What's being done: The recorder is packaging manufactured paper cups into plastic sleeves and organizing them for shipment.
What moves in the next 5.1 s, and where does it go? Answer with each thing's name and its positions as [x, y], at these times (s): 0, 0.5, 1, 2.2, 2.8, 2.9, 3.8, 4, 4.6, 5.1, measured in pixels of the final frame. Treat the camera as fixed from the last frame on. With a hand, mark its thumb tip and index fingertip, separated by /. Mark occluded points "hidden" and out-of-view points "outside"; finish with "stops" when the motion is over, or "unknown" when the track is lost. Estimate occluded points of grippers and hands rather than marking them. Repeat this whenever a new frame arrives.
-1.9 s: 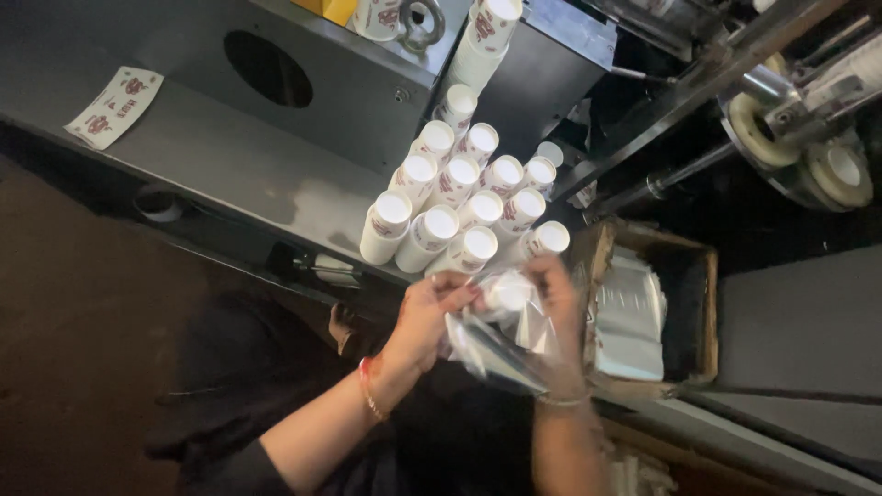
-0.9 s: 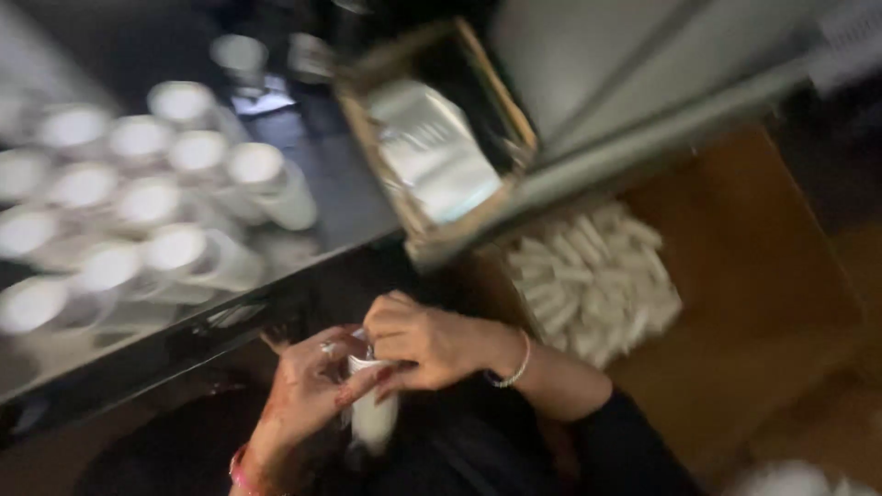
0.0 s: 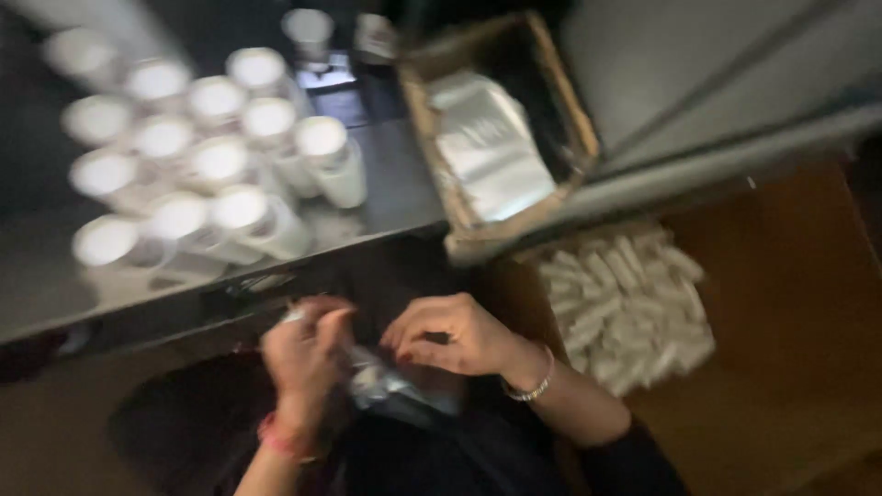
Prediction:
stack of white paper cups: [332, 160] [332, 160] [306, 179] [151, 263] [151, 263] [230, 239] [297, 389] [316, 403] hidden hidden
clear plastic sleeve: [386, 386] [362, 319] [371, 332] [356, 320] [300, 227] [311, 213] [349, 339] [361, 367] hidden hidden
left hand: [342, 306]/[345, 307] [333, 296]/[335, 287] [333, 304]/[335, 303] [314, 295]/[330, 316] [264, 260]/[274, 244] [269, 239]/[277, 229] [350, 301]/[361, 277] [383, 340]/[377, 309] [357, 295]/[361, 296] [349, 298]/[353, 298]
right hand: [404, 364]/[401, 356] [372, 320]/[369, 320] [303, 186]/[296, 176] [341, 302]/[349, 297] [262, 179]/[272, 177] [290, 165]/[296, 162] [353, 245]/[346, 236] [363, 319]/[362, 302] [542, 204]/[542, 192] [469, 144]/[470, 137]

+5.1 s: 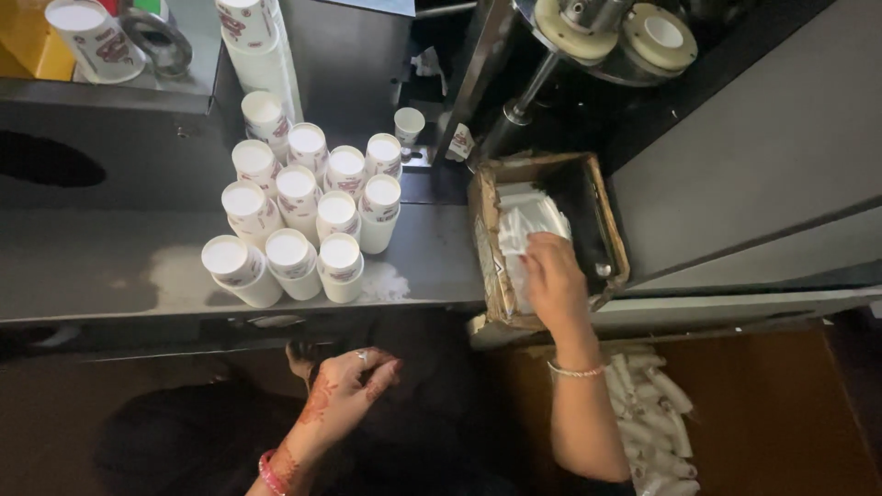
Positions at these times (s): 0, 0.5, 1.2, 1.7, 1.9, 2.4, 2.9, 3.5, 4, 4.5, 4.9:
stack of white paper cups: [379, 211] [379, 211] [379, 211] [379, 211] [368, 197] [340, 278] [340, 278] [340, 278] [393, 253] [423, 350] [387, 408]
clear plastic sleeve: [528, 241] [520, 341] [432, 336] [398, 332] [377, 311] [402, 349] [387, 379] [422, 373] [407, 278] [428, 346] [398, 395]
left hand: [395, 366]/[394, 366] [454, 351]/[444, 326] [373, 335]/[384, 337] [369, 314]/[362, 329] [354, 301]/[358, 303] [374, 348]/[384, 345] [374, 345]/[370, 325] [414, 374]/[405, 373] [374, 268]/[379, 267] [380, 313]/[380, 307] [395, 360]/[405, 335]
right hand: [526, 257]/[529, 252] [538, 349]/[532, 343] [459, 358]/[457, 352] [388, 248]/[387, 238] [365, 217]/[368, 199] [399, 285]/[399, 269] [383, 379]/[393, 373] [406, 328]/[406, 328] [420, 206]/[415, 208] [401, 290]/[400, 284] [424, 320]/[418, 316]

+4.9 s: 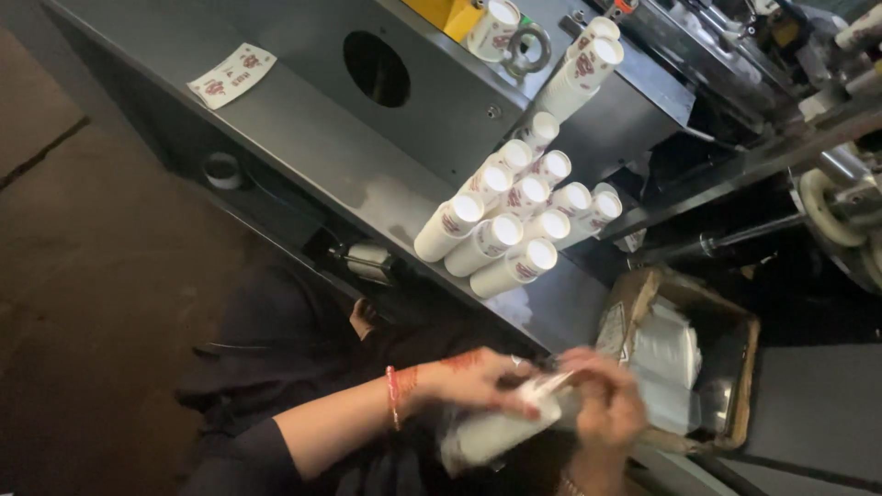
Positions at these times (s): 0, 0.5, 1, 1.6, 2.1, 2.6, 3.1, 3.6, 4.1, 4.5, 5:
stack of white paper cups: [504, 424] [572, 458] hidden hidden hidden hidden hidden hidden hidden hidden hidden
stack of white paper cups: [597, 212] [597, 212] [597, 212] [551, 308] [546, 302] [546, 302] [546, 302] [546, 302] [547, 334] [518, 395] [506, 440]
clear plastic sleeve: [510, 420] [571, 459] hidden hidden hidden hidden hidden hidden hidden hidden hidden
clear plastic sleeve: hidden [483, 400] hidden hidden [488, 365] [529, 404] [502, 404] [541, 396] [545, 350] [516, 398] [514, 430]
left hand: [530, 390]/[536, 375] [524, 393]/[522, 382] [515, 381]/[501, 380] [499, 379]/[497, 380] [496, 326]/[510, 342] [511, 354]/[512, 350] [507, 367]/[507, 378] [533, 387]/[528, 384] [510, 319]/[509, 321] [499, 343]/[502, 337] [531, 413]/[541, 388]
right hand: [575, 375]/[574, 369] [599, 470]/[611, 446] [640, 334]/[646, 324] [568, 318]/[587, 303] [493, 393]/[501, 377] [582, 404]/[545, 402] [533, 381]/[524, 387] [548, 354]/[548, 357] [556, 313]/[550, 314] [545, 341]/[544, 334] [597, 377]/[594, 372]

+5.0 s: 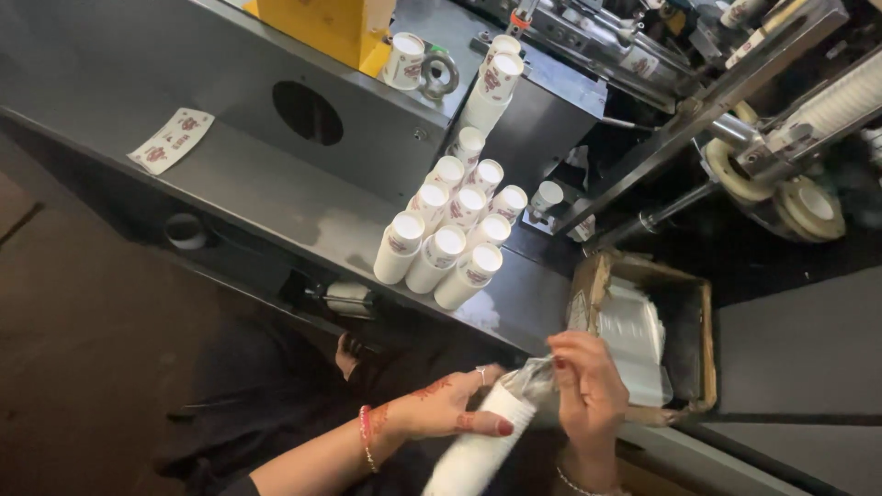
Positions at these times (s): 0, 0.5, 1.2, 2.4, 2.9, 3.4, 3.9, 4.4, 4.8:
stack of white paper cups: [481, 444] [601, 480] hidden hidden hidden hidden hidden hidden hidden
stack of white paper cups: [470, 276] [488, 290] [537, 265] [523, 245] stops
long stack of white paper cups: hidden hidden outside outside [479, 326] [549, 295] [511, 278] [506, 267] [507, 271]
clear plastic sleeve: [489, 433] [600, 480] hidden hidden hidden hidden hidden hidden hidden
left hand: [503, 413]/[512, 387] [486, 350]/[478, 347] [529, 323]/[525, 320] [517, 306]/[518, 306] [440, 231]/[480, 249] [476, 332]/[464, 305] [441, 311]/[440, 315] [455, 296]/[452, 313] [456, 301]/[454, 316]
right hand: [555, 366]/[551, 362] [614, 481]/[629, 473] [729, 361]/[714, 357] outside [508, 382]/[509, 355] [597, 318]/[602, 273] [479, 295]/[490, 258] [472, 288]/[487, 254] [473, 290]/[493, 252]

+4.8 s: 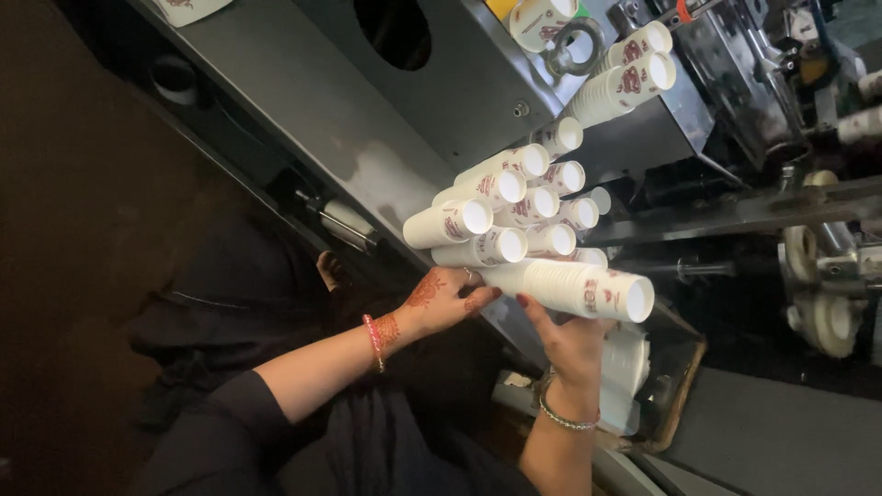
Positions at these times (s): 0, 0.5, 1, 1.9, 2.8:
long stack of white paper cups: [568, 288] [646, 297] [601, 301] [513, 319] [596, 287]
left hand: [496, 293]/[481, 302] [500, 282]/[482, 303] [499, 284]/[474, 307] [462, 302]/[459, 295] [388, 308]/[382, 305]
right hand: [524, 295]/[564, 264] [560, 287]/[593, 256] [540, 292]/[572, 259] [477, 322]/[499, 296] [563, 310]/[581, 296]

